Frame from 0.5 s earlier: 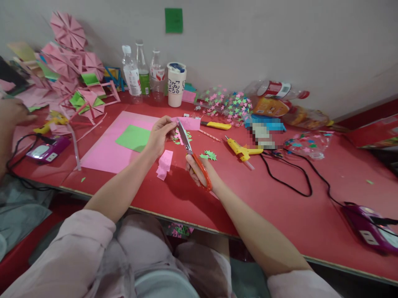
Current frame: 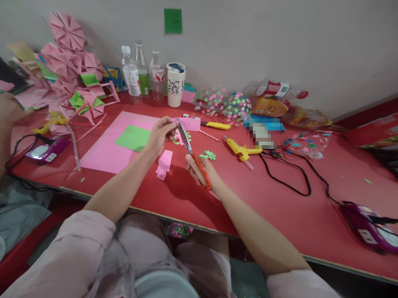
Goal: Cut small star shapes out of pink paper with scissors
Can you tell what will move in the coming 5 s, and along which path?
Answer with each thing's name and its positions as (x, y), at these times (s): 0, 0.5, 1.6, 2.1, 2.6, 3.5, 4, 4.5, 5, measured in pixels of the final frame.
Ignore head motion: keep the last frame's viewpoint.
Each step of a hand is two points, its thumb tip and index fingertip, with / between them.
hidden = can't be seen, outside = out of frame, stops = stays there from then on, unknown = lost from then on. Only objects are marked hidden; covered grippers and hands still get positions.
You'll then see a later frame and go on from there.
pink paper strip with star cutout: (188, 124) (187, 126) (174, 119) (174, 119) (174, 118) (172, 120) (175, 121) (176, 132) (178, 133)

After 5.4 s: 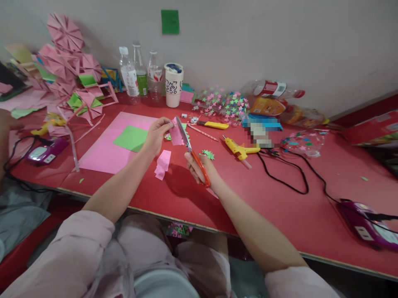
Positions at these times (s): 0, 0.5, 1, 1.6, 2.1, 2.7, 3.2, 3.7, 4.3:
red-handled scissors: (191, 151) (213, 141) (229, 136) (208, 141) (194, 149) stops
pink paper strip with star cutout: (178, 132) (195, 144) (211, 135) (193, 143) (169, 118) (164, 116) (167, 116) (171, 119) (173, 119)
left hand: (172, 124)/(171, 126) (188, 137)/(186, 139) (199, 158)/(196, 159) (195, 150)/(194, 147) (172, 121)/(171, 122) (169, 118)/(167, 120) (171, 119)/(169, 120) (173, 124)/(171, 126) (175, 122)/(172, 126)
right hand: (183, 152)/(190, 166) (198, 146)/(204, 152) (211, 142)/(216, 147) (194, 147)/(200, 153) (184, 154)/(196, 163) (182, 157)/(197, 165) (183, 156)/(196, 164) (183, 158)/(195, 165) (186, 152)/(193, 165)

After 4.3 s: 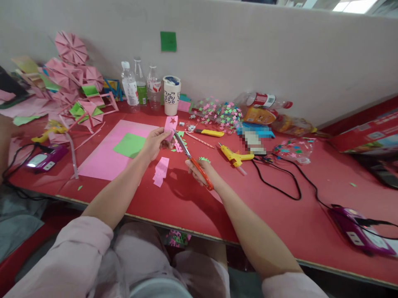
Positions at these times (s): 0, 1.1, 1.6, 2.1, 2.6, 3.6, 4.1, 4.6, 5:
left hand: (172, 130)/(170, 134) (170, 130)/(169, 134) (170, 130)/(168, 135) (170, 130)/(168, 135) (169, 129)/(169, 135) (174, 131)/(173, 140) (176, 132)/(174, 142) (173, 129)/(170, 138) (171, 130)/(173, 134)

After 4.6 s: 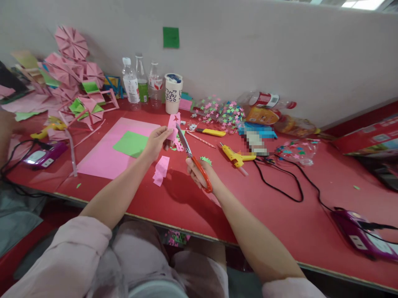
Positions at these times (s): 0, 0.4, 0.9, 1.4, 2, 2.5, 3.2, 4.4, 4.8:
left hand: (174, 128)/(171, 136) (173, 128)/(174, 133) (169, 126)/(168, 128) (169, 128)/(166, 131) stops

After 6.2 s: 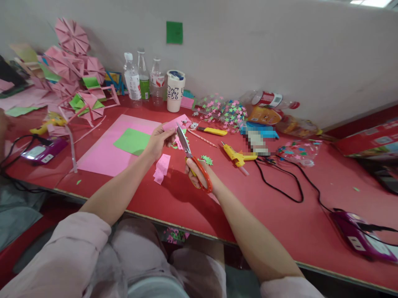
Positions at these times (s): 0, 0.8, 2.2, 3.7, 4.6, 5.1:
pink paper strip with star cutout: (176, 123) (178, 125) (168, 119) (172, 122) stops
left hand: (175, 128)/(174, 131) (179, 130)/(177, 133) (166, 123)/(166, 126) (170, 126)/(170, 130) stops

